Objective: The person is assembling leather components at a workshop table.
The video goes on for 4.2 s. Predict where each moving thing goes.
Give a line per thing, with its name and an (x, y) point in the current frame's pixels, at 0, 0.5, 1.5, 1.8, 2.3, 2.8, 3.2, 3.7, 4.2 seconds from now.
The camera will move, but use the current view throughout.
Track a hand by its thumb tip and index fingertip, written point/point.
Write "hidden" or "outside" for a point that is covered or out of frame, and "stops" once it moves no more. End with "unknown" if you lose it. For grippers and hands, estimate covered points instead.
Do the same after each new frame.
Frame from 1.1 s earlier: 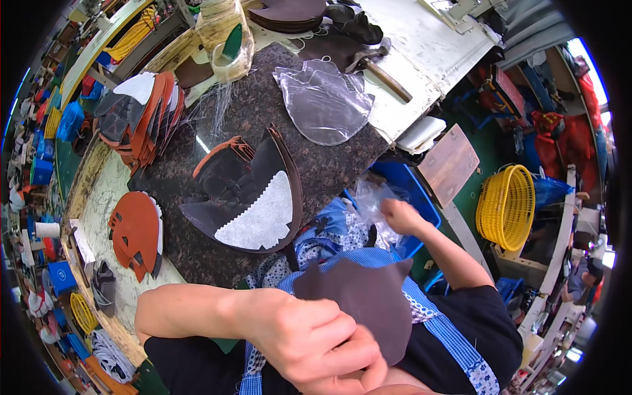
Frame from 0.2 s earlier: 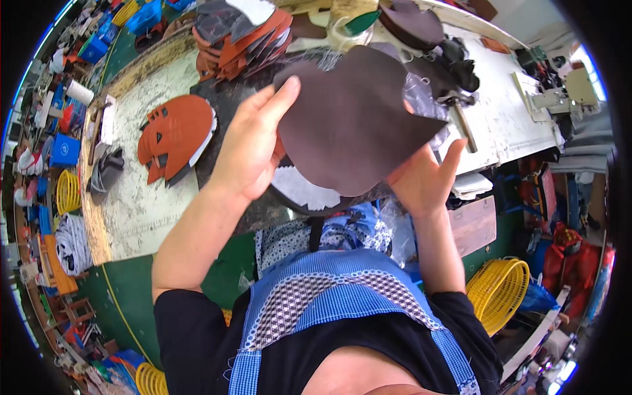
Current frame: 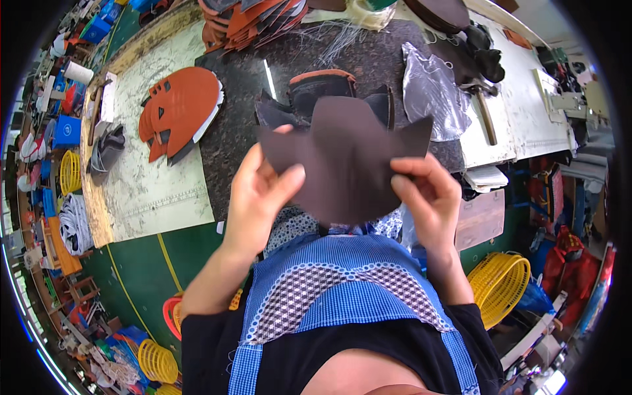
dark brown leather piece: (344, 163) (329, 143) (326, 139) (320, 142) (331, 135) outside outside stops
shoe upper with black and white lining: (322, 91) (322, 91) (322, 91) (322, 91) (325, 76) hidden hidden hidden hidden
orange leather shoe upper: (180, 109) (180, 109) (180, 109) (180, 109) (180, 109) (180, 109) (180, 109) (166, 118) (204, 105)
left hand: (298, 168)/(288, 130) (287, 153)/(283, 131) (316, 176)/(286, 103) (321, 177)/(293, 101) (305, 141)/(298, 125) (350, 124)/(350, 100) (243, 130)/(253, 121) (219, 85)/(189, 97) (239, 114)/(235, 130)
right hand: (393, 184)/(393, 163) (377, 151)/(381, 117) (356, 154)/(362, 101) (318, 145)/(332, 83) (385, 136)/(378, 134) (513, 28)/(498, 25) (444, 2)/(448, 10) (472, 2)/outside (241, 127)/(247, 121)

